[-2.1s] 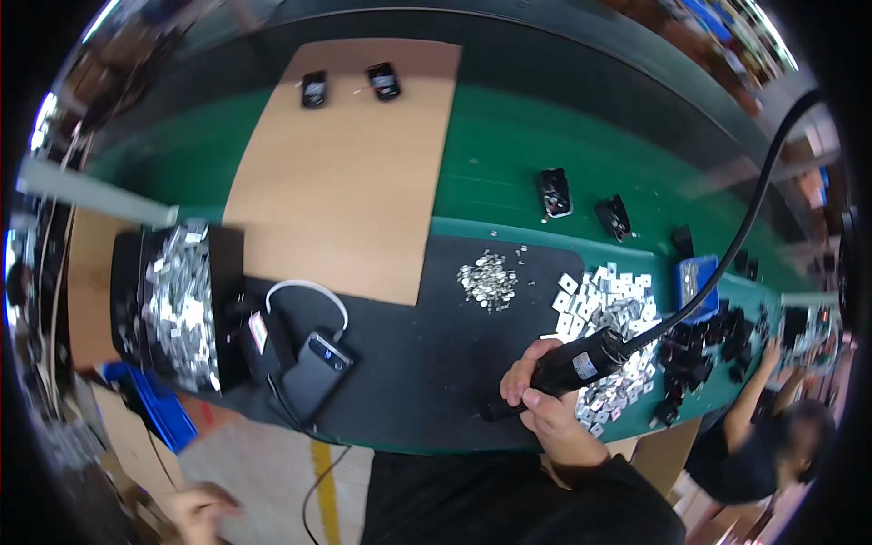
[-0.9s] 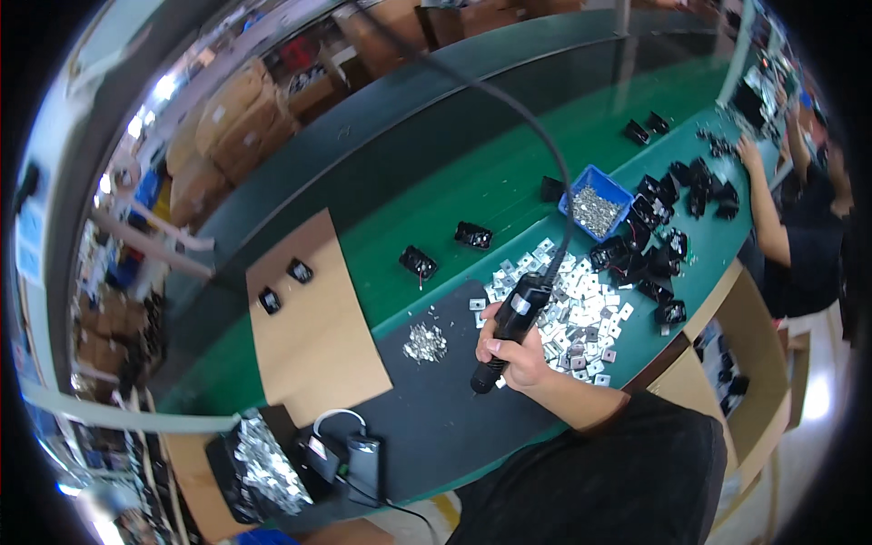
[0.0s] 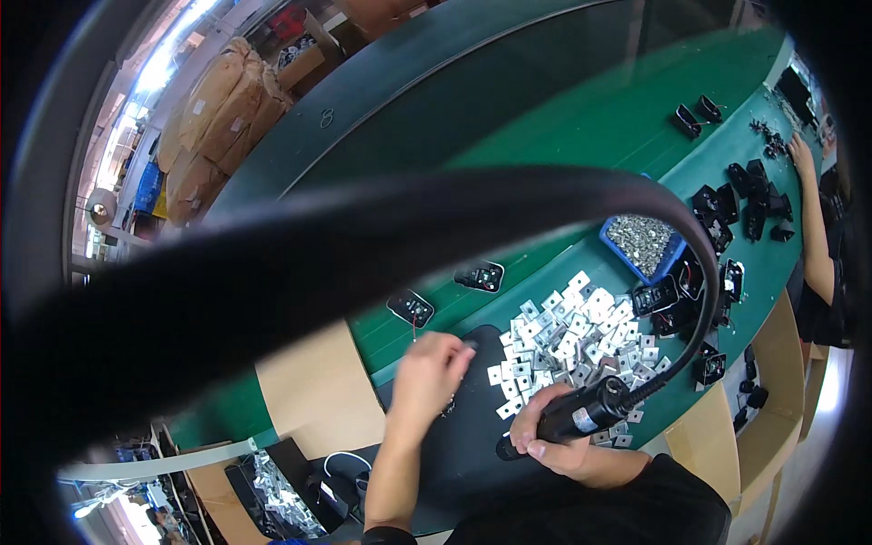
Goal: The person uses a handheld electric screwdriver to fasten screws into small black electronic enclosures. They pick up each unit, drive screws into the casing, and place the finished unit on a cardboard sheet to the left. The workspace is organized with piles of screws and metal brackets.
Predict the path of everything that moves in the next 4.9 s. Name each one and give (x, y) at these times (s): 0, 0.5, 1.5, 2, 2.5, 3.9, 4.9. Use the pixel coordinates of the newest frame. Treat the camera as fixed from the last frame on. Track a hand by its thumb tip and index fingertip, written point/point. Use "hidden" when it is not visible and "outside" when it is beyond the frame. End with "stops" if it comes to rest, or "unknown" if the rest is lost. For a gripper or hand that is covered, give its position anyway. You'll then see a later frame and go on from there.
black electric screwdriver: (575, 414) (567, 407) (553, 335) (506, 332) (434, 356) (409, 314) (494, 450)
black plastic enclosure: (410, 308) (402, 306) (436, 474) (432, 459) (440, 456) (439, 446) (439, 446)
left hand: (468, 351)/(458, 346) (409, 307)/(396, 295) (448, 467)/(438, 451) (443, 453)/(433, 442) (441, 445)/(431, 433) unknown
right hand: (527, 449)/(534, 405) (531, 438)/(538, 396) (484, 366)/(497, 327) (451, 358)/(458, 318) (412, 385)/(401, 353) (399, 349)/(390, 317) (500, 461)/(483, 391)

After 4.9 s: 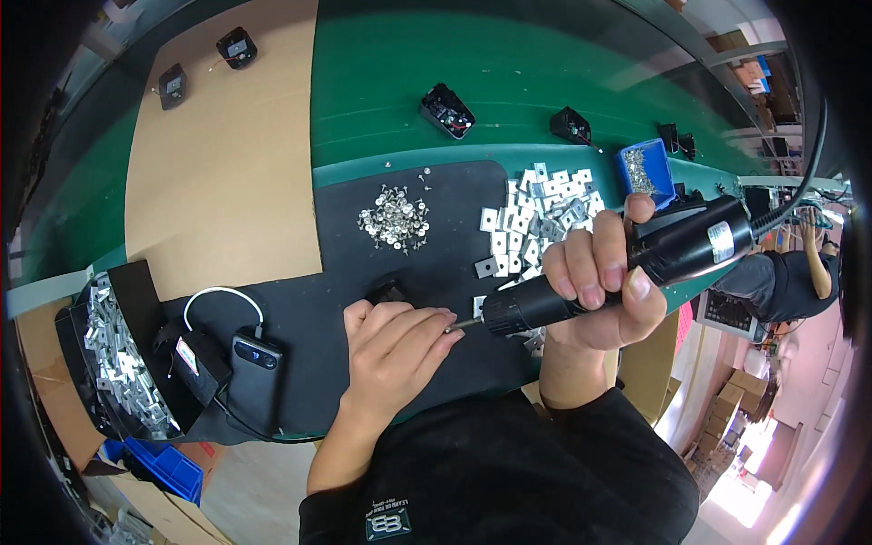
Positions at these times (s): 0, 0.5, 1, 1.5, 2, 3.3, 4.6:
black electric screwdriver: (627, 270) (623, 285) (620, 291) (607, 290) (583, 285) (528, 277) (607, 271)
black plastic enclosure: (388, 293) (388, 293) (388, 293) (388, 293) (388, 293) (401, 310) (203, 116)
square metal bracket: hidden hidden hidden hidden hidden (395, 295) (205, 113)
small silver screw: (451, 327) (441, 329) (441, 327) (432, 327) (407, 328) hidden hidden
left hand: (453, 335)/(443, 319) (446, 334)/(440, 318) (444, 333)/(439, 316) (440, 333)/(432, 318) (422, 351)/(395, 296) (416, 329)/(387, 270) (381, 150)/(340, 79)
right hand: (646, 281)/(638, 190) (651, 311)/(657, 215) (654, 321)/(661, 226) (643, 320)/(653, 224) (604, 316)/(607, 224) (467, 305)/(497, 255) (590, 288)/(592, 248)

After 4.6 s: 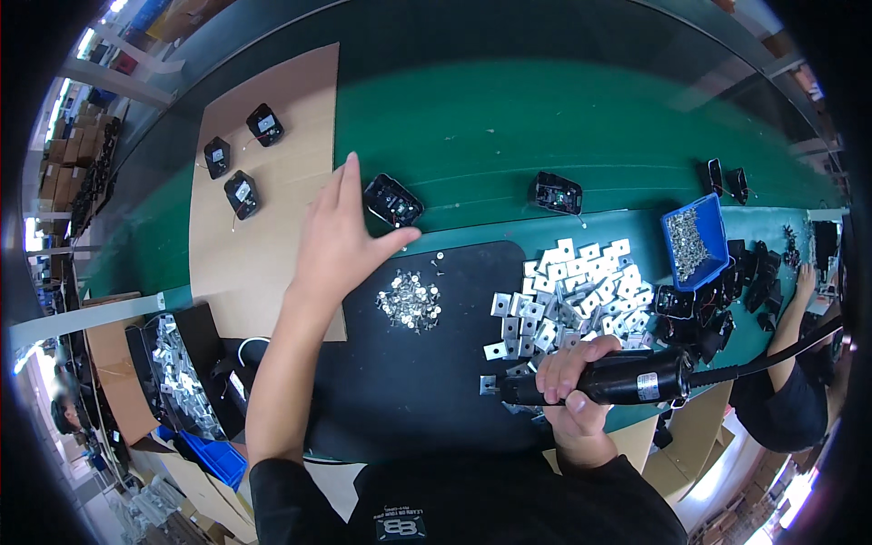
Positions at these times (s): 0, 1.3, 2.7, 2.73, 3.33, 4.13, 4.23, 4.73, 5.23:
black electric screwdriver: (599, 380) (658, 345) (615, 398) (614, 398) (609, 404) (563, 433) (560, 433) (550, 436) (530, 433)
left hand: (399, 229)/(353, 162) (496, 383)/(489, 376) (412, 402)/(406, 395) (413, 402)/(407, 395) (428, 395)/(427, 379) (448, 423)/(433, 415) (447, 423)/(429, 418) (441, 429)/(422, 422) (437, 426)/(415, 418)
right hand: (571, 400)/(592, 350) (686, 350)/(720, 293) (626, 410)/(657, 346) (624, 410)/(655, 347) (606, 422)/(636, 352) (583, 471)/(608, 385) (579, 470)/(604, 384) (569, 470)/(595, 391) (546, 470)/(569, 392)

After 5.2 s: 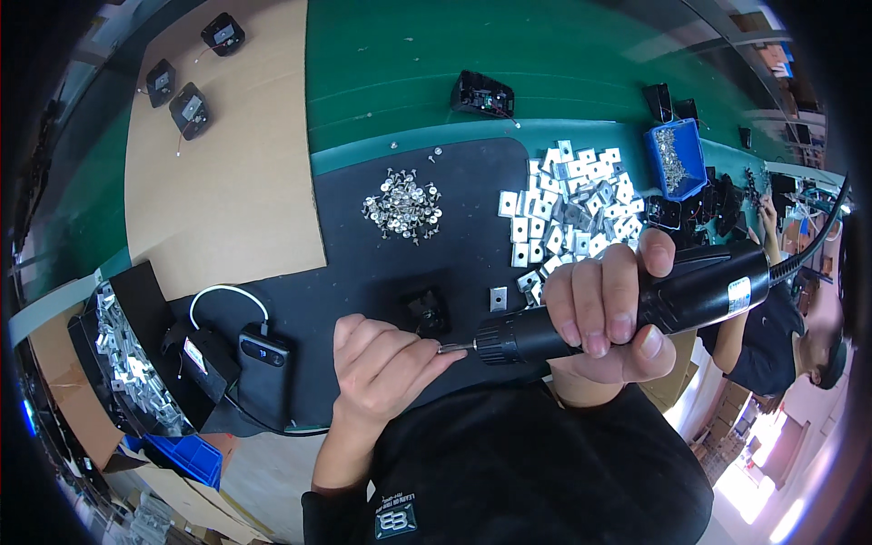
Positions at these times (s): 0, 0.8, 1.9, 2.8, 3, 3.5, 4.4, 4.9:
black electric screwdriver: (627, 308) (591, 305) (640, 261) (616, 252) (616, 253) (617, 253) (610, 250) (620, 251)
black plastic enclosure: (222, 34) (222, 34) (222, 34) outside outside outside stops
black plastic enclosure: (189, 112) (189, 112) (189, 112) (189, 112) (189, 112) (189, 112) (187, 115) (157, 57)
black plastic enclosure: (426, 311) (430, 319) (259, 59) outside stops
square metal bracket: hidden (432, 306) (257, 51) outside stops
left hand: (451, 356)/(428, 348) (436, 341)/(427, 280) (269, 102)/(249, 38) outside (267, 6)/outside (187, 75)/(175, 33) (195, 136)/(176, 91) (191, 75)/(177, 60)
right hand: (654, 348)/(663, 249) (534, 327)/(575, 263) (653, 276)/(658, 224) (592, 285)/(604, 234) (600, 284)/(611, 234) (602, 276)/(608, 230) stops

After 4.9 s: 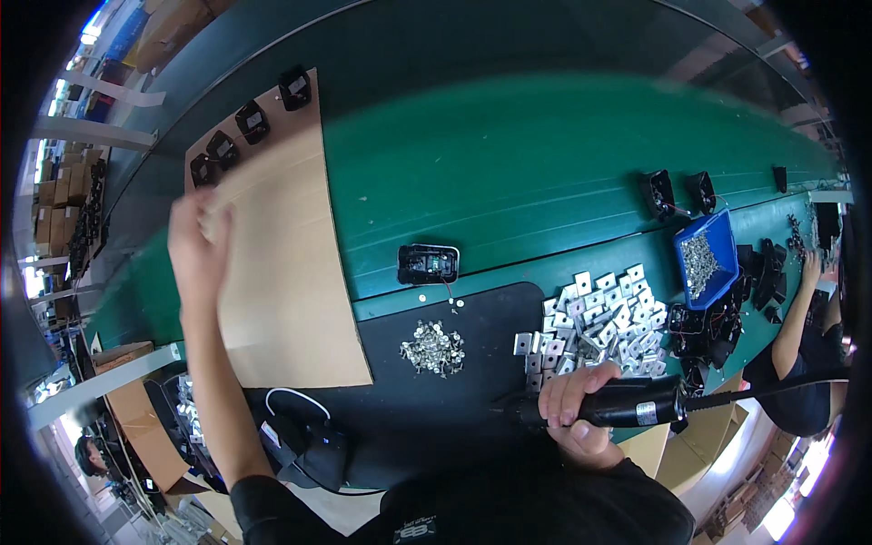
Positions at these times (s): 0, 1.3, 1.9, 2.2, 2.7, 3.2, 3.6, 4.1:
black electric screwdriver: (602, 406) (635, 424) (632, 418) (632, 414) (627, 411) (597, 397) (591, 365) (572, 343)
black plastic enclosure: (428, 264) (428, 264) (428, 264) (428, 264) (397, 277) (440, 421) (439, 423) (426, 421)
square metal bracket: hidden (501, 356) (380, 277) (378, 274) (372, 269) (415, 353) (447, 411) (435, 413)
left hand: (236, 218)/(219, 204) (513, 360)/(498, 350) (386, 287)/(375, 285) (376, 280)/(367, 275) (366, 271)/(355, 256) (432, 409)/(432, 390) (442, 412)/(433, 394) (431, 422)/(415, 405)
right hand: (576, 430)/(593, 381) (604, 460)/(621, 410) (600, 455)/(619, 406) (597, 451)/(618, 401) (594, 446)/(614, 396) (579, 417)/(600, 366) (579, 365)/(627, 307) (554, 335)/(609, 269)

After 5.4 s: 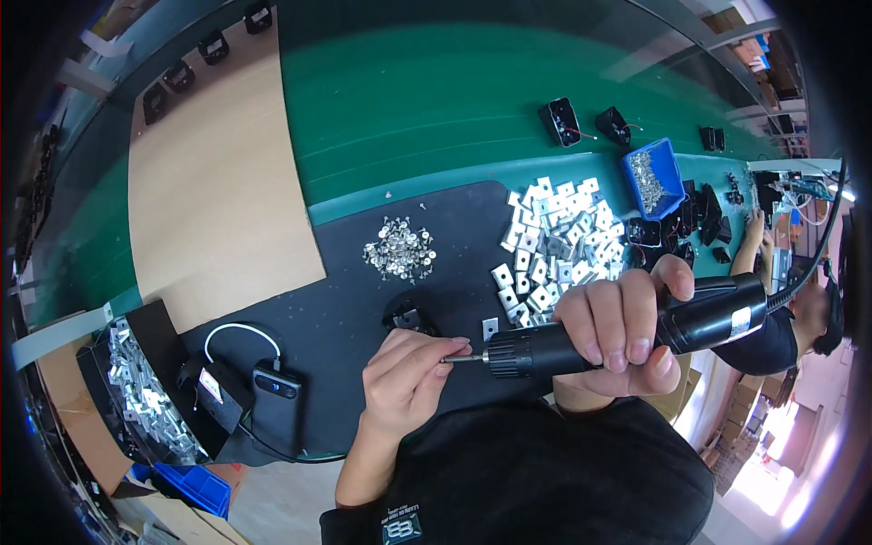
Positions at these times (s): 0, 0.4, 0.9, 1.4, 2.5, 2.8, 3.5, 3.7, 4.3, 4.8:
black electric screwdriver: (629, 331) (595, 314) (548, 324) (539, 337) (595, 265) (572, 233) (590, 259) (620, 279) (663, 302) (657, 287)
black plastic enclosure: (409, 319) (412, 335) (414, 339) (413, 330) (137, 149) (116, 152) (134, 115) stops
square metal bracket: (407, 319) (413, 325) (411, 324) (411, 317) (136, 149) (118, 151) hidden hidden hidden hidden
small silver screw: (444, 360) (423, 332) hidden hidden hidden hidden hidden hidden hidden hidden
left hand: (454, 362)/(457, 343) (432, 362)/(391, 302) (430, 352)/(402, 300) (430, 348)/(405, 292) (143, 166)/(124, 132) (121, 167)/(109, 138) (140, 136)/(131, 100) (300, 191)/(296, 167) (510, 245)/(487, 230) (501, 235)/(498, 220)
right hand: (663, 365)/(688, 276) (590, 353)/(614, 274) (499, 350)/(531, 294) (468, 358)/(501, 321) (570, 282)/(588, 234) (543, 249)/(559, 214) (551, 281)/(569, 233) (580, 296)/(601, 250) (626, 318)/(654, 274) (624, 315)/(643, 265)

